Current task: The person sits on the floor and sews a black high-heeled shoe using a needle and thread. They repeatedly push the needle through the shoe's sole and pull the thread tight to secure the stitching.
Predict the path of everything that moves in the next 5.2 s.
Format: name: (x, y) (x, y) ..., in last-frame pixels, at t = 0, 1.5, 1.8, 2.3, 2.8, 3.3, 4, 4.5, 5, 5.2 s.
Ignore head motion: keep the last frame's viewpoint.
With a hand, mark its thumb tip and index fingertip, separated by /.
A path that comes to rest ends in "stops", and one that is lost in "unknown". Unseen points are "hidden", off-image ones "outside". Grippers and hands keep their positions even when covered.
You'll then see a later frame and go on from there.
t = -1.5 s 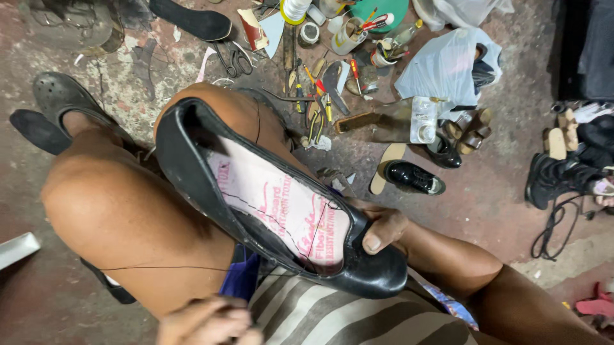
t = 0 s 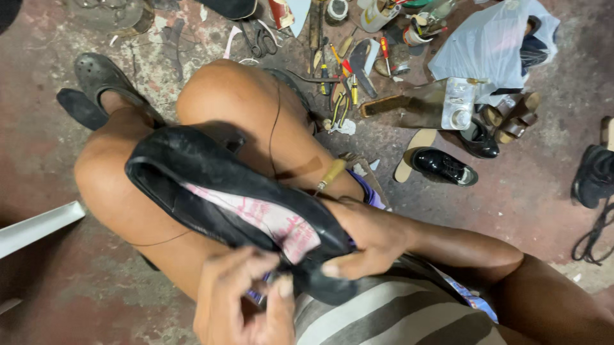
black high-heeled shoe: (240, 211) (220, 261) (216, 257) (221, 243) (218, 241) (209, 222) (205, 225) (209, 223) (197, 220) (182, 221)
wooden-handled stitching awl: (329, 177) hidden hidden hidden (277, 258) (282, 248) (289, 235) (297, 250) (271, 265) (259, 273)
black sewing thread: (273, 144) (315, 198) (315, 198) (315, 198) (315, 198) (315, 198) (315, 198) (347, 174) (342, 175) (350, 175)
left hand: (284, 274)/(268, 263) (243, 272)/(243, 277) (238, 265)/(241, 269) (229, 250)/(233, 250) (212, 259)/(213, 240) (206, 240)/(210, 229) (217, 246)/(213, 235) (225, 241)/(221, 232) (208, 248)/(203, 224) (200, 253)/(183, 215)
right hand: (333, 270)/(293, 217) (286, 284)/(285, 271) (276, 272)/(285, 260) (277, 251)/(299, 226) (261, 283)/(258, 270) (257, 251)/(246, 238) (266, 254)/(262, 255) (283, 268)/(276, 277) (275, 220)/(263, 213) (280, 261)/(257, 259)

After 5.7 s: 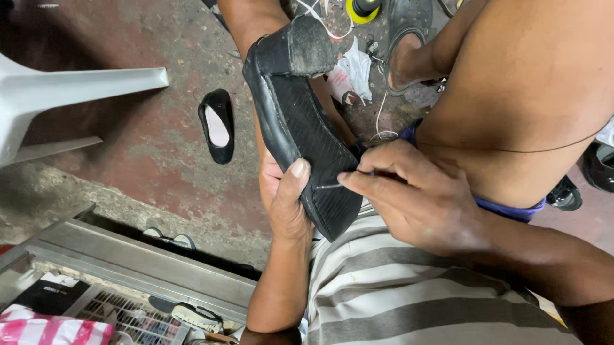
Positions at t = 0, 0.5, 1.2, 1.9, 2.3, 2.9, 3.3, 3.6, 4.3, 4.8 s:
black high-heeled shoe: (302, 129) (300, 125) (296, 123) (292, 121) (286, 121) (311, 97) (368, 123) (359, 107) (362, 94) (350, 117)
wooden-handled stitching awl: (345, 184) (347, 187) (365, 182) (376, 191) (387, 183) (408, 169) hidden hidden hidden hidden
black sewing thread: (513, 150) (513, 150) (513, 150) (513, 148) (480, 155) (442, 161) (407, 166) (398, 144) (387, 134) (383, 157)
left hand: (301, 164)/(279, 106) (311, 162)/(273, 104) (317, 162)/(288, 113) (309, 158)/(289, 114) (296, 149)/(293, 117) (354, 148)/(356, 140) (407, 203)/(384, 163) (381, 179)/(369, 170) (356, 164)/(335, 138) (376, 185)/(339, 193)
right hand: (365, 189)/(349, 180) (363, 191)/(352, 181) (381, 190)/(374, 180) (373, 196)/(364, 194) (555, 141)/(524, 119) (394, 183)/(371, 115) (478, 113)/(373, 130) (458, 115)/(351, 151) (460, 92)/(346, 121) (428, 116)/(359, 141)

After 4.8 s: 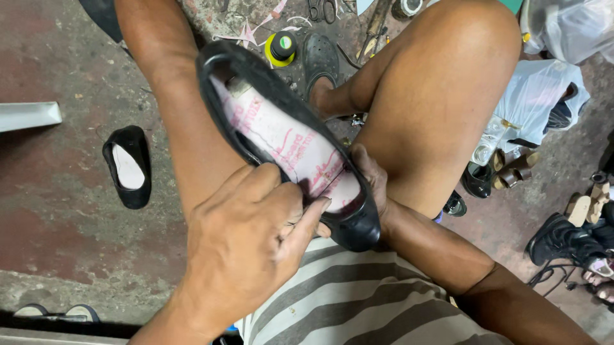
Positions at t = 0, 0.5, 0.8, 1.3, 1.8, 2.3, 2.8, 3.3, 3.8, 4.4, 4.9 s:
black high-heeled shoe: (291, 146) (277, 162) (266, 154) (252, 148) (253, 146) (234, 134) (253, 144) (253, 144) (250, 142) stops
wooden-handled stitching awl: hidden hidden hidden hidden (353, 210) (359, 191) (325, 199) (291, 207) (321, 203) (319, 192) (321, 193)
black sewing thread: (328, 182) (316, 196) (263, 158) (179, 97) stops
left hand: (325, 208)/(291, 219) (303, 211)/(247, 237) (213, 182)/(184, 179) (253, 187)/(247, 162) (241, 174)/(243, 155) (234, 158)/(233, 151) (230, 159)/(246, 155) (233, 162)/(248, 159) (229, 163)/(244, 153) (238, 163)/(249, 159) (248, 165)/(258, 164)
right hand: (359, 143)/(301, 168) (358, 165)/(298, 210) (357, 151)/(291, 173) (303, 194)/(289, 143) (342, 191)/(346, 210) (326, 213)/(339, 231) (373, 140)/(353, 134) (299, 207)/(307, 201) (313, 213)/(322, 203) (300, 198)/(309, 189) (318, 196)/(307, 191)

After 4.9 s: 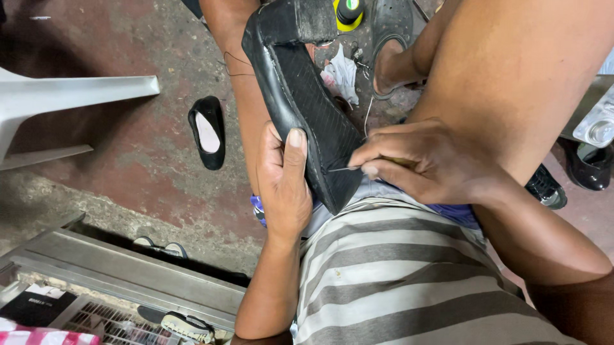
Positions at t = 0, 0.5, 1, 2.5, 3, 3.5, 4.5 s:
black high-heeled shoe: (299, 105) (297, 104) (302, 105) (295, 108) (238, 97) (254, 100) (388, 68)
wooden-handled stitching awl: (369, 165) (373, 159) (368, 163) (389, 176) hidden hidden hidden
black sewing thread: (235, 65) (235, 65) (235, 65) (222, 84) (432, 163) (383, 142) (276, 94)
left hand: (295, 133)/(305, 133) (300, 131)/(307, 135) (304, 132)/(309, 138) (301, 126)/(300, 144) (248, 112)/(254, 122) (260, 131)/(270, 132) (388, 156)/(378, 152)
right hand: (366, 168)/(355, 163) (363, 164)/(352, 159) (359, 168)/(350, 164) (344, 206)/(392, 189) (541, 168)/(536, 175) unknown

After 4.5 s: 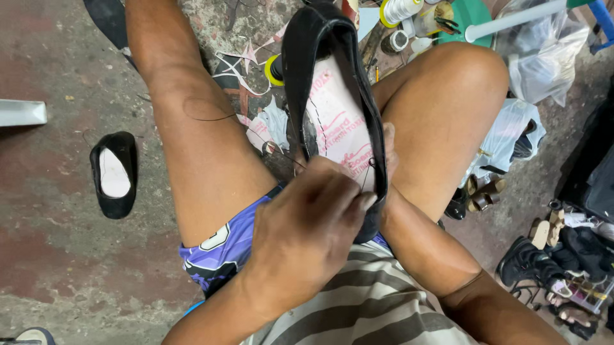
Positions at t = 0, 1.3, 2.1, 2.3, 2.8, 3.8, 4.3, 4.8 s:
black high-heeled shoe: (334, 120) (273, 125) (259, 151) (262, 150) (263, 159) (280, 189) (274, 184) (280, 190)
wooden-handled stitching awl: hidden hidden hidden hidden (301, 221) (341, 205) (329, 215) hidden
left hand: (360, 197)/(351, 193) (319, 188)/(304, 176) (230, 207)/(246, 159) (239, 212)/(250, 163) (265, 231)/(271, 189) (309, 225)/(306, 205) (312, 232)/(306, 211) (301, 236)/(291, 226)
right hand: (395, 125)/(331, 118) (341, 151)/(289, 122) (362, 237)/(354, 255) (360, 230)/(347, 224) (337, 228)/(308, 212) (361, 209)/(340, 201) (356, 217)/(341, 213) (349, 223)/(344, 221)

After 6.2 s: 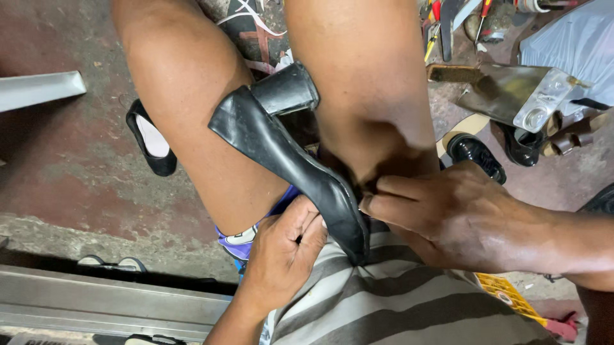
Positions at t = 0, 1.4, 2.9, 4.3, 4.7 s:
black high-heeled shoe: (293, 161) (294, 159) (284, 150) (286, 148) (278, 144)
wooden-handled stitching awl: (365, 203) (403, 184) (365, 213) (397, 219) hidden
black sewing thread: hidden (374, 194) (334, 209) hidden (397, 166)
left hand: (324, 218)/(331, 207) (335, 223)/(299, 209) (316, 207)/(320, 171) (366, 250)/(372, 176) (368, 252)/(356, 155)
right hand: (394, 219)/(380, 208) (403, 200)/(418, 186) (363, 223)/(366, 212) (371, 241)/(370, 227) (513, 67)/(513, 60)

